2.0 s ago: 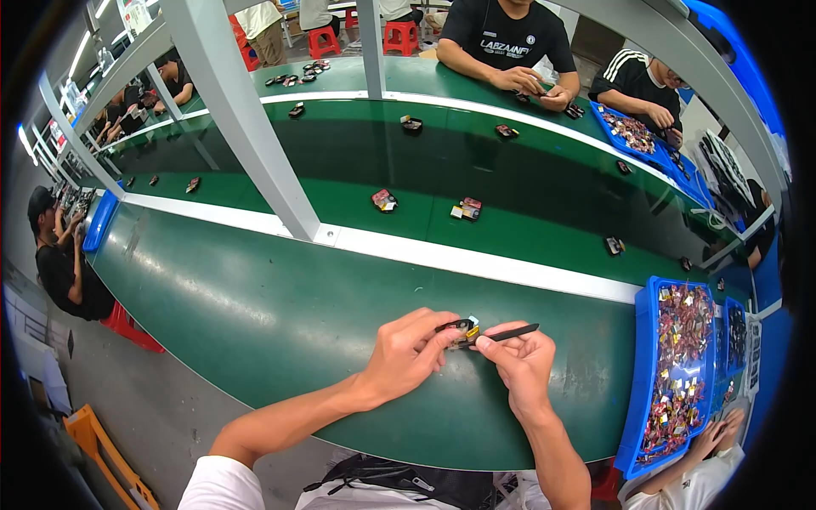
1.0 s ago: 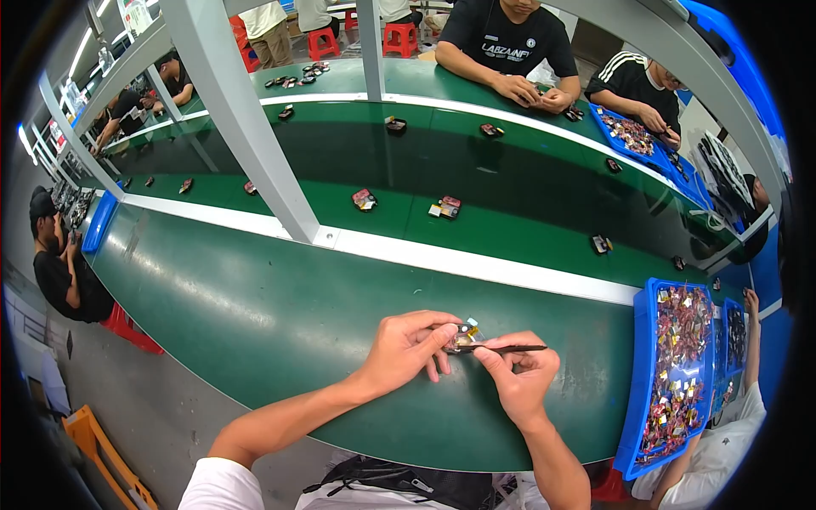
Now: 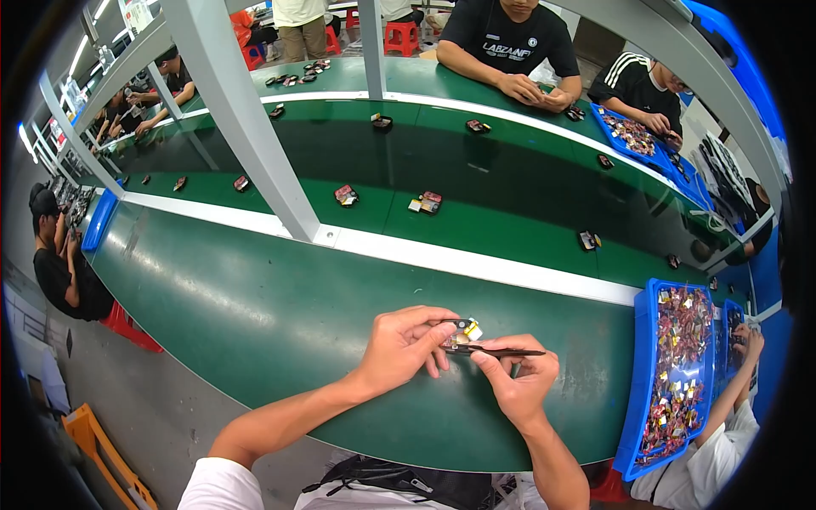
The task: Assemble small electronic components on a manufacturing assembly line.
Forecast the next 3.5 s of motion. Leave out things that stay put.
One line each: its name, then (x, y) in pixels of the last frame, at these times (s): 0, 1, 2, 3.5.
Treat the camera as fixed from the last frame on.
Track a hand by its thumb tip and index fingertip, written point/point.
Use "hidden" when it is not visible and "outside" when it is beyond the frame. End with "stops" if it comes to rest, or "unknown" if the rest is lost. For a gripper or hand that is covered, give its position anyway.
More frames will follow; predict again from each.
black tweezers: (506, 352) (497, 365) (528, 357) (521, 355)
small black module with circuit board and battery: (460, 337) (460, 341) (409, 220) (409, 220)
small black module with circuit board and battery: (428, 203) (428, 203) (428, 203) (448, 357)
left hand: (449, 328)/(457, 318) (452, 330)/(460, 324) (498, 225)/(481, 215) (444, 342)/(450, 335)
right hand: (476, 351)/(487, 345) (471, 359)/(476, 359) (512, 353)/(524, 350) (501, 357)/(514, 348)

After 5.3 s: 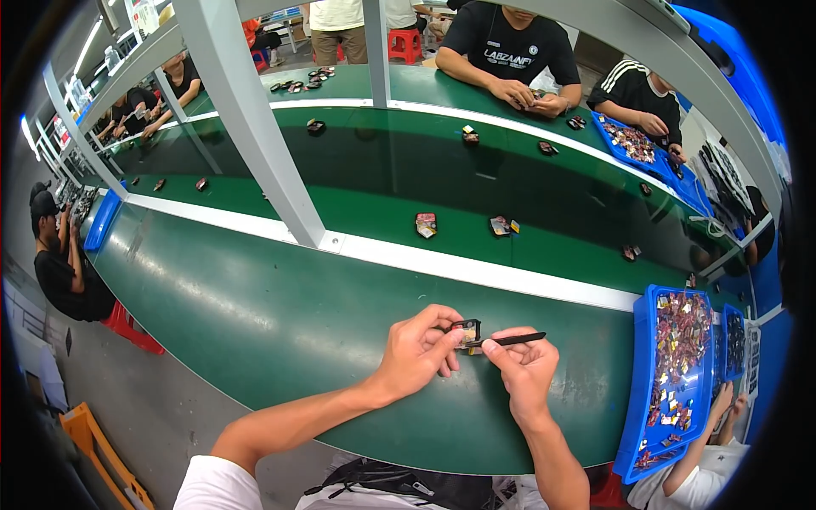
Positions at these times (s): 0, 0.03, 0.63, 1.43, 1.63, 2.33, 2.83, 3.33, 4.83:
black tweezers: (513, 339) (512, 339) (513, 339) (513, 355) (514, 354) (515, 356) (513, 355) (513, 353) (525, 371)
small black module with circuit board and battery: (468, 337) (468, 336) (467, 337) (471, 340) (472, 339) (474, 337) (472, 337) (470, 338) (509, 335)
right hand: (490, 342)/(496, 337) (490, 342)/(496, 336) (490, 343)/(497, 337) (486, 351)/(494, 348) (487, 349)/(496, 346) (487, 350)/(497, 346) (486, 349)/(495, 347) (485, 351)/(495, 346) (515, 360)/(520, 363)

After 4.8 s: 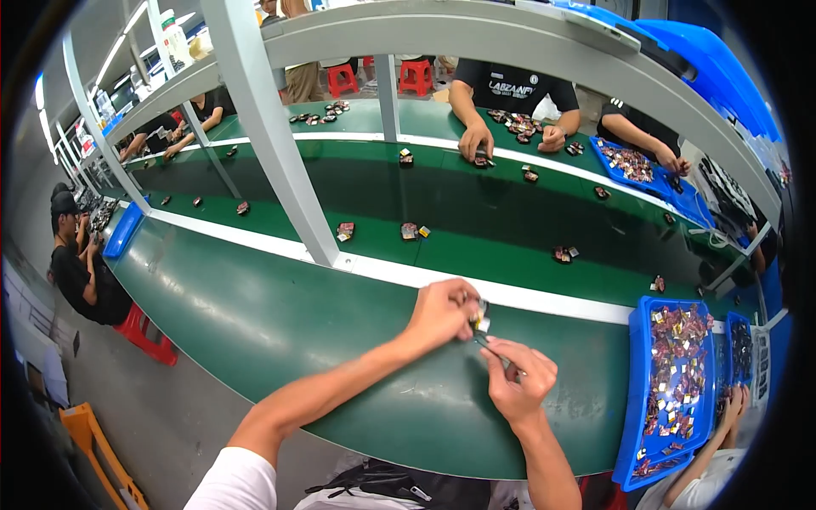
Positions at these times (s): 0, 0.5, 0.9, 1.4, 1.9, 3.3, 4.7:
black tweezers: (500, 357) (513, 359) (506, 360) (509, 340) (492, 336) (501, 342) (492, 346)
small black module with circuit board and battery: (477, 317) (471, 246) stops
small black module with circuit board and battery: (411, 232) (413, 234) (401, 243) (450, 322) (448, 310) (459, 312) (459, 317)
left hand: (475, 302)/(476, 298) (417, 220)/(404, 215) (400, 235)/(392, 233) (441, 316)/(443, 316) (444, 320)/(446, 317) (452, 321)/(461, 315) (451, 322)/(458, 313)
right hand: (492, 348)/(494, 349) (500, 354)/(508, 350) (494, 356)/(501, 353) (487, 342)/(495, 338) (471, 338)/(479, 332) (476, 337)/(484, 335) (469, 342)/(475, 337)

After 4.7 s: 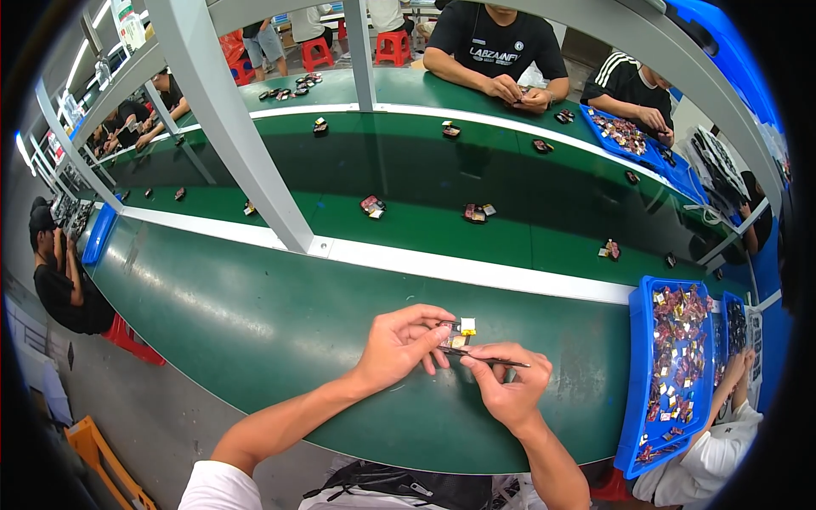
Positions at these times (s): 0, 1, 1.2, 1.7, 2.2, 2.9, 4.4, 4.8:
black tweezers: (495, 361) (482, 378) (480, 379) (507, 363) (510, 365) (509, 368) (509, 344) (509, 344)
small black module with circuit board and battery: (456, 339) (454, 338) (455, 340) (488, 297) (437, 237) stops
small black module with circuit board and battery: (477, 213) (477, 213) (477, 213) (477, 213) (452, 218) (446, 298) (461, 349) (462, 347)
left hand: (444, 331)/(452, 318) (448, 335)/(450, 321) (448, 336)/(448, 323) (470, 279)/(469, 274) (433, 190)/(424, 188) (434, 265)/(428, 268) (454, 341)/(457, 329) (456, 341)/(458, 327)
right hand: (468, 355)/(475, 351) (463, 361)/(461, 364) (461, 362)/(459, 365) (487, 356)/(497, 353) (492, 362)/(502, 359) (488, 367)/(498, 361) (482, 350)/(492, 342) (485, 348)/(492, 340)

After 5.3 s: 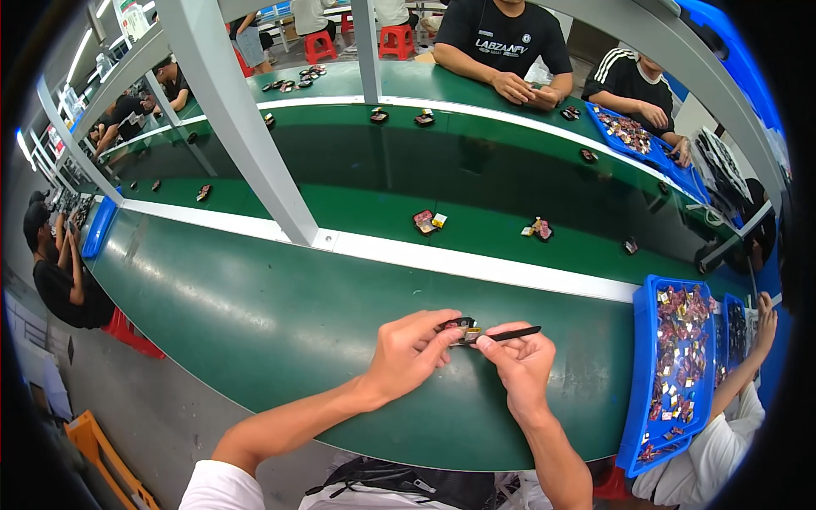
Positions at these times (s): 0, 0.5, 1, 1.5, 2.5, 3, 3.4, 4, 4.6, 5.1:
black tweezers: (507, 335) (509, 344) (506, 353) (504, 345) (489, 361) (483, 363) (483, 364) (500, 356) (529, 341) (521, 343)
small black module with circuit board and battery: (460, 331) (461, 338) (457, 342) (455, 333) (450, 335) (448, 337) (449, 332) (458, 317) (468, 215) (468, 215)
small black module with circuit board and battery: (541, 229) (541, 229) (541, 229) (541, 229) (541, 229) (541, 229) (541, 229) (541, 229) (490, 224) (466, 221)
left hand: (455, 332)/(457, 315) (451, 327)/(461, 323) (450, 333)/(458, 325) (448, 330)/(456, 319) (446, 327)/(449, 322) (442, 328)/(443, 322) (450, 335)/(449, 322) (451, 309)/(449, 302) (486, 229)/(478, 225) (451, 214)/(440, 221)
right hand: (483, 339)/(491, 331) (481, 345)/(488, 340) (475, 354)/(485, 352) (472, 346)/(482, 340) (461, 355)/(467, 353) (458, 356)/(462, 355) (461, 355)/(464, 356) (479, 349)/(487, 347) (512, 339)/(523, 334) (504, 338)/(514, 331)

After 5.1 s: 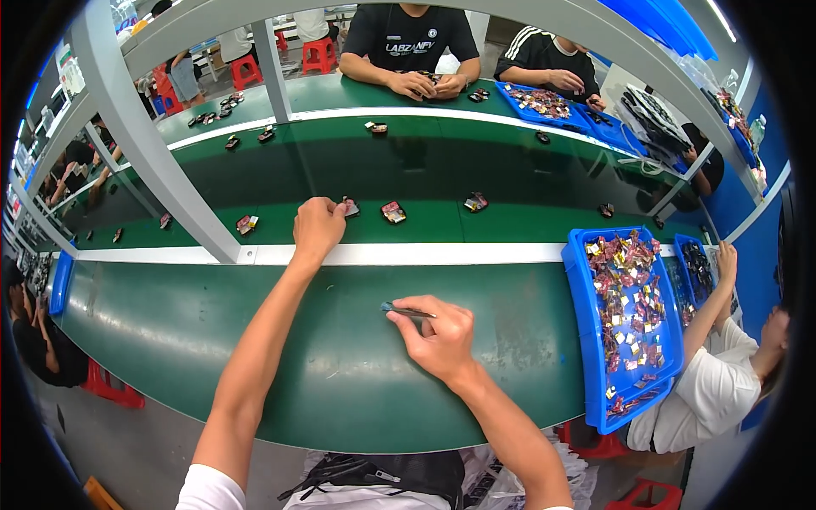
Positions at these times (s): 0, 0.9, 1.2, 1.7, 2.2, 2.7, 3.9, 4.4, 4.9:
black tweezers: (413, 314) (441, 306) (390, 314) (385, 317) (382, 317) (375, 332) (394, 308) stops
small black module with circuit board and battery: (347, 208) (362, 266) (351, 315) (360, 316) stops
left hand: (343, 206)/(336, 215) (340, 256)/(343, 259) (321, 312)/(321, 305) (102, 450)/(82, 457) unknown
right hand: (395, 311)/(401, 303) (407, 306)/(414, 298) (375, 315)/(381, 309) (370, 316)/(377, 310) (363, 313)/(367, 306) (360, 329)/(364, 323) (375, 308)/(382, 298) stops

